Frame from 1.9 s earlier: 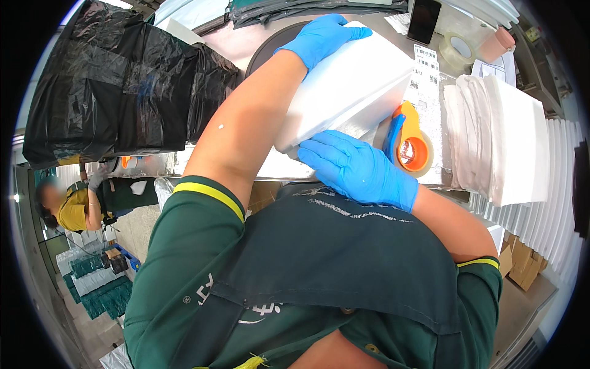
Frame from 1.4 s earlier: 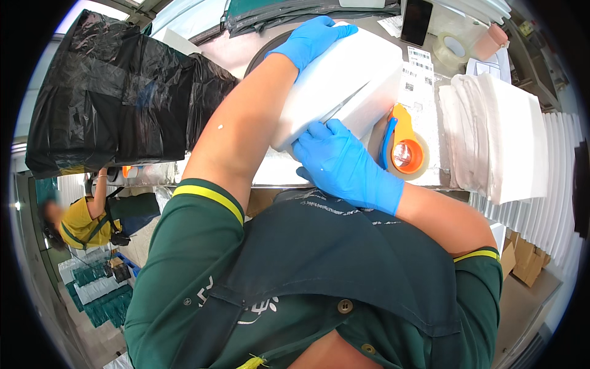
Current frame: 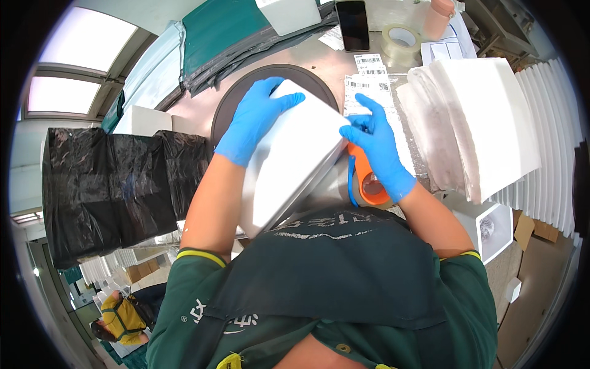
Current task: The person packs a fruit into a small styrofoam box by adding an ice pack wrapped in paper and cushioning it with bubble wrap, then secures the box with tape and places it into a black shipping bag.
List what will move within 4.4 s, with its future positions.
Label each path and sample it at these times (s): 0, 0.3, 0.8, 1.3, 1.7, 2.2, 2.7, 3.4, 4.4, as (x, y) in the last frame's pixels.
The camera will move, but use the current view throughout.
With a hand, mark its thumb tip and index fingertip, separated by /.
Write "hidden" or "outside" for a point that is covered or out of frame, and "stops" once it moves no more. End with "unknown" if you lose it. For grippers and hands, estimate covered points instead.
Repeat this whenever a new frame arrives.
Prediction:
white styrofoam box with lid: (290, 157) (292, 159) (283, 161) (266, 166) (259, 165) (280, 165) (281, 133) (299, 101) (226, 132)
orange and blue tape dispenser: (368, 178) (368, 170) (369, 168) (392, 144) (353, 121) (387, 186) (355, 109) (396, 176) (285, 109)
round black turntable: (275, 120) (275, 120) (275, 120) (275, 120) (275, 120) (275, 120) (272, 136) (275, 139) (274, 133)
left hand: (296, 98)/(280, 83) (296, 100)/(278, 85) (298, 111)/(282, 91) (299, 135)/(289, 85) (304, 138)/(286, 79) (304, 106)/(275, 69) (316, 139)/(307, 103) (358, 99)/(369, 72) (205, 111)/(187, 100)
right hand: (348, 127)/(357, 100) (351, 201)/(345, 174) (357, 205)/(349, 188) (421, 120)/(407, 119) (366, 94)/(356, 101) (394, 177)/(386, 162) (385, 102)/(373, 95) (414, 161)/(404, 152) (317, 83)/(302, 84)

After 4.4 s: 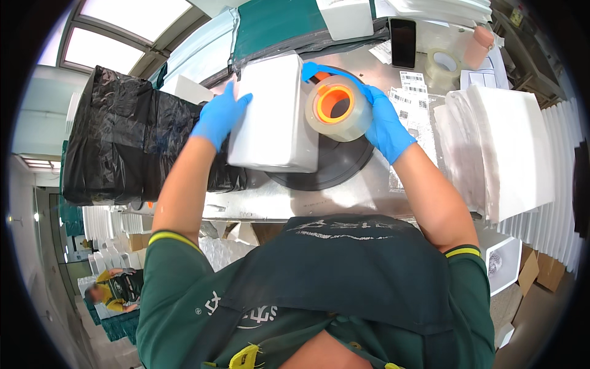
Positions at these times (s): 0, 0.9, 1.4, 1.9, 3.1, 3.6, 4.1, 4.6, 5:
white styrofoam box with lid: (272, 115) (295, 132) (295, 132) (287, 157) (287, 157) (323, 144) (314, 150) (309, 152) (307, 155)
orange and blue tape dispenser: (336, 103) (341, 239) (330, 129) (255, 247) (264, 202) (335, 145) (382, 145) (380, 170) (380, 170)
left hand: (257, 91)/(239, 78) (309, 103)/(296, 79) (262, 133)/(278, 124) (235, 153)/(236, 136) (271, 166)/(267, 135) (280, 144)/(266, 141) (266, 153)/(259, 147) (278, 102)/(277, 96) (297, 130)/(284, 101)
right hand: (366, 87)/(353, 85) (364, 172)/(355, 174) (342, 124)/(329, 104) (407, 109)/(387, 86) (386, 119)/(375, 124) (381, 91)/(388, 96) (407, 138)/(419, 138) (303, 84)/(308, 71) (303, 136)/(295, 113)

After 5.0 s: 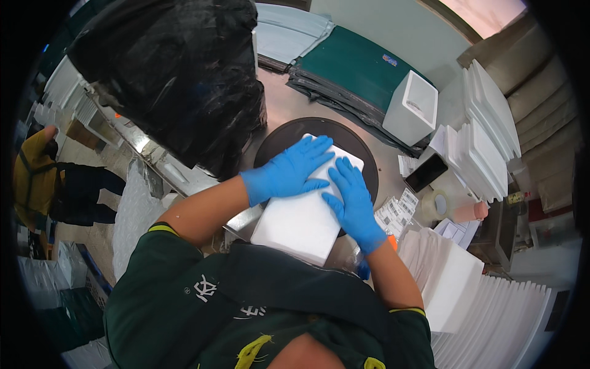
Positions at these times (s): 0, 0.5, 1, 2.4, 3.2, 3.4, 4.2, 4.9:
white styrofoam box with lid: (306, 203) (316, 193) (329, 203) (326, 170) stops
black shipping bag with blue sticker: hidden hidden hidden (141, 259) (146, 261) (140, 261) (120, 309) (316, 232)
left hand: (322, 184)/(332, 154) (316, 229)/(323, 211) (320, 201)/(303, 173) (170, 251)/(167, 252) (168, 275)/(168, 283) (152, 273)/(155, 279) (70, 301)/(72, 289) (288, 266)/(284, 252)
right hand: (326, 194)/(333, 171) (315, 238)/(314, 217) (355, 202)/(363, 189) (256, 228)/(256, 215) (264, 230)/(266, 218) (261, 230)/(260, 219) (225, 297)/(204, 274) (318, 253)/(313, 241)

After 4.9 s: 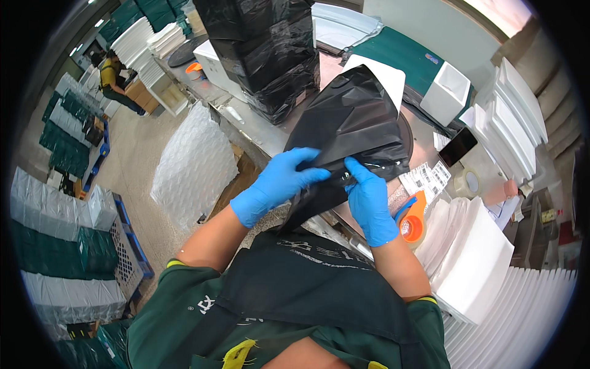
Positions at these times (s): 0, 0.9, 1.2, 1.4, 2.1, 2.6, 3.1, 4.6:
black shipping bag with blue sticker: (348, 138) (357, 85) hidden (394, 6) (366, 107) (372, 113) (365, 122) (362, 127)
left hand: (319, 163)/(317, 155) outside outside (356, 48)/(357, 43) (314, 136)/(315, 133) (345, 108)/(351, 106) (333, 131)/(338, 129) (324, 137)/(329, 138)
right hand: (348, 160)/(345, 153) (460, 61)/(459, 53) unknown

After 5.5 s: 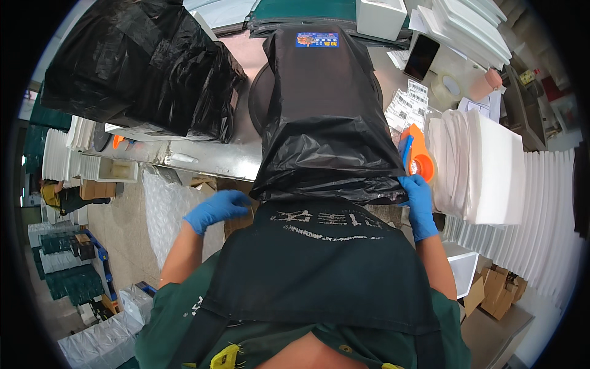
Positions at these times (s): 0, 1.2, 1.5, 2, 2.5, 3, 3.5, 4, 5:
black shipping bag with blue sticker: (324, 115) (323, 107) (324, 107) (317, 98) (316, 109) stops
left hand: (246, 209)/(249, 203) (334, 172)/(331, 169) (323, 150)/(322, 144) (280, 182)/(274, 156) (240, 169)/(235, 167) (329, 119)/(331, 98) (343, 115)/(345, 102) (339, 114)/(339, 107) (332, 102)/(332, 106)
right hand: (402, 179)/(401, 181) (346, 177)/(335, 178) (345, 171)/(334, 166) (370, 115)/(379, 97) (394, 174)/(394, 172) (388, 118)/(390, 109) (394, 112)/(394, 110) (380, 135)/(380, 135) (401, 110)/(399, 108)

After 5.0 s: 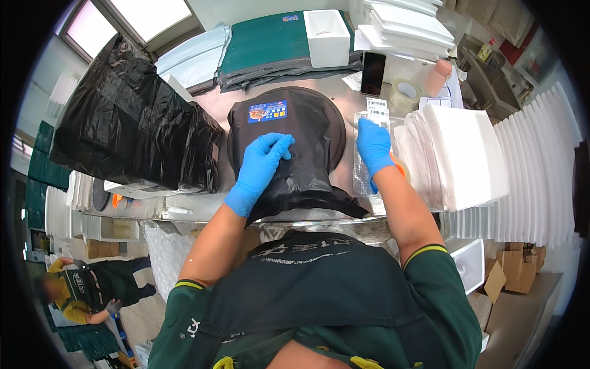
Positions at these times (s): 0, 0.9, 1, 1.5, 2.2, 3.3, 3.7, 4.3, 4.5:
black shipping bag with blue sticker: (286, 152) (286, 152) (286, 152) (286, 152) (286, 152) (286, 152) (286, 152) (276, 151) (276, 162)
white shipping label: (363, 122) (307, 209) (305, 209) (306, 206) (276, 208) (268, 139) (267, 142) (269, 136) (271, 152)
left hand: (289, 140)/(292, 143) (285, 154)/(295, 170) (285, 155)/(295, 171) (282, 165)/(288, 169) (265, 159)/(278, 161) (260, 142)/(255, 123) (225, 241)/(218, 212) (238, 162)/(239, 159) (231, 165)/(226, 157)
right hand: (360, 129)/(358, 129) (306, 165)/(305, 163) (304, 165)/(302, 163) (303, 166)/(303, 162) (286, 173)/(277, 165) (292, 140)/(285, 127) (360, 217)/(354, 194) (311, 145)/(314, 151) (311, 158)/(316, 168)

